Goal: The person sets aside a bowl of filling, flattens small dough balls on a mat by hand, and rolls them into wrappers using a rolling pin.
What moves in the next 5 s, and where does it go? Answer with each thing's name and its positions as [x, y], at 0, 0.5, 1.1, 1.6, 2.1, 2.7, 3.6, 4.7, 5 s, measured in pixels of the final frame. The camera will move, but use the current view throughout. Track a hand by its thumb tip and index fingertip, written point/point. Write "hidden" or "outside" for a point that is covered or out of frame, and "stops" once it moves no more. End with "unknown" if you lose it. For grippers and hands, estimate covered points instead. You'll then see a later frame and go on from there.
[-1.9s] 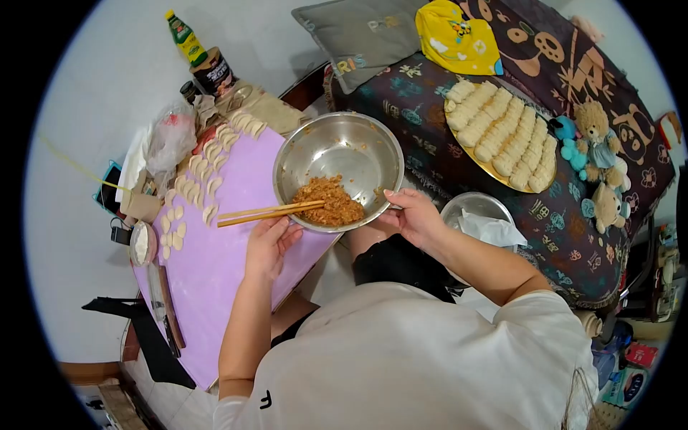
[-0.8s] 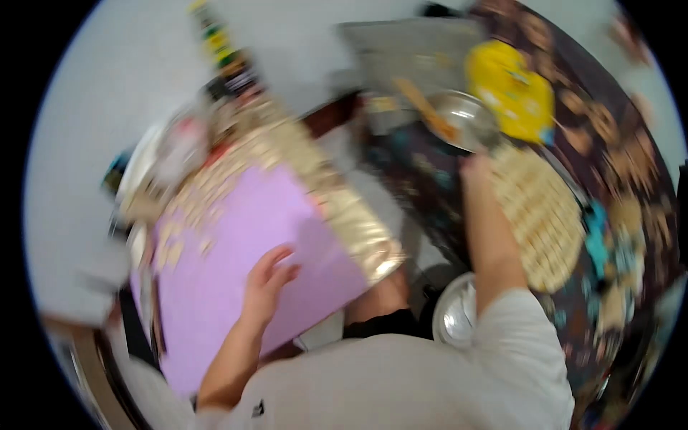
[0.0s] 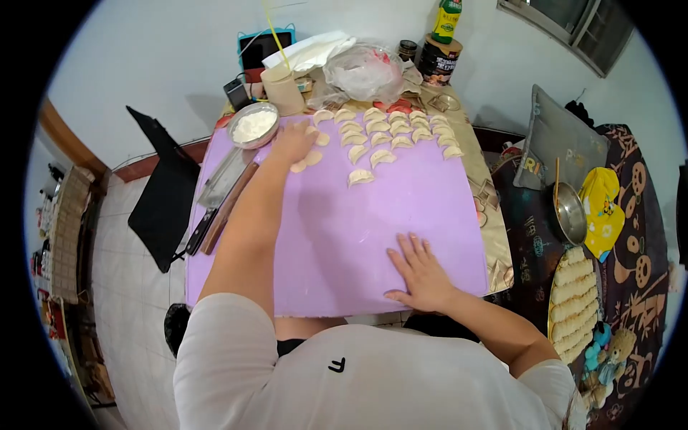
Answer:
wooden rolling pin: [229, 209] [229, 209] [229, 209] [229, 209] [229, 209] [229, 209] [337, 255] [372, 284] [372, 285]
round dough piece: hidden hidden hidden [271, 248] [271, 248] [290, 256] hidden hidden hidden
round dough piece: hidden hidden [331, 239] [316, 234] [337, 240] [338, 241] [354, 210] stops
round dough piece: hidden [339, 203] [325, 186] stops
left hand: [315, 134]/[307, 120] [318, 228]/[317, 201] [296, 248]/[285, 217] [241, 147]/[241, 134] [255, 124]/[256, 125] [292, 265]/[283, 238] [306, 273]/[311, 253] [325, 263]/[315, 229] [338, 251]/[329, 220]
right hand: [388, 294]/[392, 248] [326, 256]/[333, 208] [328, 276]/[319, 242] [308, 257]/[297, 234] [342, 256]/[329, 241] [334, 255]/[331, 232] [346, 263]/[332, 245] [391, 285]/[384, 273] [388, 286]/[382, 272]

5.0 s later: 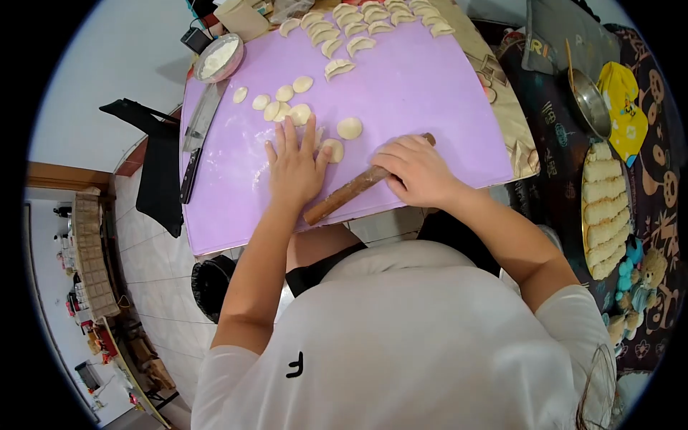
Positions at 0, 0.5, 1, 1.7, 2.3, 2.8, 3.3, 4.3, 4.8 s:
wooden rolling pin: [370, 178] [352, 157] [377, 172] [369, 159] [373, 153] [378, 164] [384, 169] [391, 180] [391, 181]
round dough piece: hidden [298, 178] [299, 155] hidden hidden hidden [330, 179] [327, 177] [326, 174]
left hand: [327, 150]/[310, 118] [286, 183]/[289, 163] [297, 153]/[288, 149] [336, 168]/[333, 163] [330, 162]/[326, 157] [329, 163]/[328, 160] [330, 163]/[328, 156] [322, 168]/[323, 163] [323, 169]/[322, 165]
right hand: [390, 178]/[378, 161] [347, 177]/[333, 157] [369, 199]/[356, 177] [335, 138]/[339, 99] [328, 134]/[327, 93] [335, 149]/[334, 107] [343, 162]/[346, 114] [355, 172]/[355, 123] [365, 185]/[367, 134]

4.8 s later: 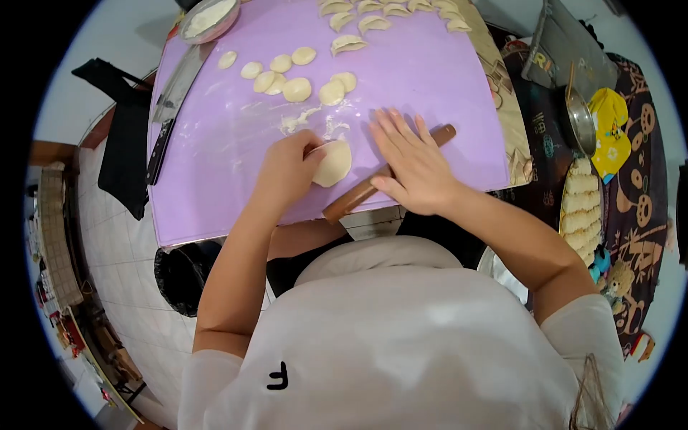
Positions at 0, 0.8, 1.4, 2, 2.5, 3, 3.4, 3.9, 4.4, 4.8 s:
wooden rolling pin: [390, 174] [370, 147] [385, 168] [383, 166] [389, 177] [393, 176] [400, 172] [396, 158] [401, 164] [387, 145]
round dough piece: [331, 162] [329, 152] [331, 165] [317, 157] [273, 165] [205, 179] stops
round dough piece: [297, 89] [297, 89] [297, 89] [297, 89] [297, 89] [302, 90] [337, 145] [345, 160] [345, 159] [341, 148]
left hand: [323, 155]/[320, 150] [319, 147]/[319, 138] [318, 149]/[316, 140] [303, 150]/[303, 143] [259, 155]/[260, 150] [299, 86]/[289, 78] [335, 141]/[326, 136] [338, 144]/[330, 140] [336, 146]/[334, 139] [333, 140]/[332, 135]
right hand: [372, 179]/[378, 123] [330, 124]/[343, 70] [355, 162]/[363, 104] [356, 168]/[365, 113] [378, 197]/[374, 149] [381, 193]/[384, 169] [383, 181]/[390, 162] [356, 142]/[366, 95] [375, 165]/[382, 114] [350, 117]/[361, 71]

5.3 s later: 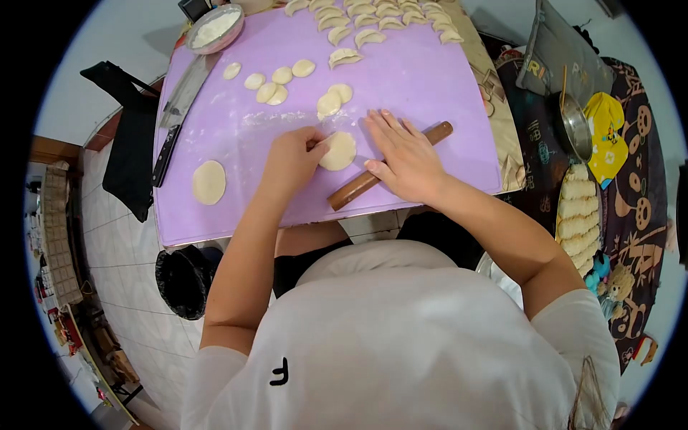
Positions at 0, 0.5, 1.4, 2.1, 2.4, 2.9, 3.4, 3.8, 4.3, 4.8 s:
wooden rolling pin: [390, 167] [392, 169] [387, 162] [381, 140] [398, 170] [400, 172] [398, 169] [390, 156] [395, 163] [397, 168]
left hand: [325, 146]/[322, 143] [325, 147]/[323, 145] [324, 150]/[324, 144] [333, 147]/[329, 141] [328, 145]/[326, 141] [331, 146]/[329, 139] [327, 134]/[325, 126] [335, 141]/[332, 138] stops
right hand: [365, 163]/[372, 122] [370, 177]/[377, 127] [367, 167]/[370, 120] [336, 108]/[351, 67] [370, 166]/[379, 116] [382, 180]/[391, 129] [376, 173]/[387, 123] [361, 147]/[374, 98] [366, 163]/[380, 110] [368, 170]/[382, 115]

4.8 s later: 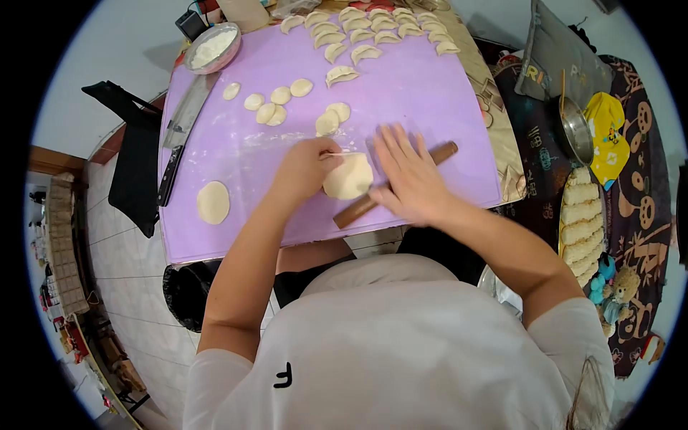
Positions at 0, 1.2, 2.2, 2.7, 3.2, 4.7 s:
wooden rolling pin: [396, 186] [398, 192] [404, 191] [405, 191] [406, 191] [387, 161]
round dough piece: [347, 175] [244, 154] [212, 146] stops
round dough piece: [277, 115] [277, 115] [277, 115] [277, 115] hidden [353, 179]
round dough piece: [265, 113] [265, 113] [265, 144] hidden hidden [263, 199]
left hand: [339, 161]/[335, 158] [233, 141]/[232, 134] [259, 145]/[262, 134] [285, 189]/[263, 161] [321, 182]/[314, 141] [346, 162]/[337, 161]
right hand: [367, 189]/[379, 134] [387, 212]/[383, 180] [389, 211]/[392, 187] [391, 211]/[393, 187] [391, 210]/[396, 187] [340, 129]/[355, 89]

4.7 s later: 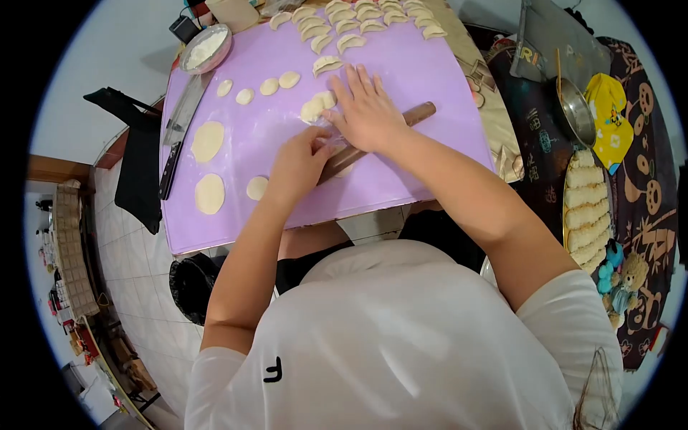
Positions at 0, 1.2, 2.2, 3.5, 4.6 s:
wooden rolling pin: [374, 144] [388, 169] [379, 153] [385, 168] [378, 151]
right hand: [326, 115]/[339, 76] [364, 178]/[370, 126] [343, 145]/[355, 97] [359, 180]/[367, 124] [343, 146]/[356, 95]

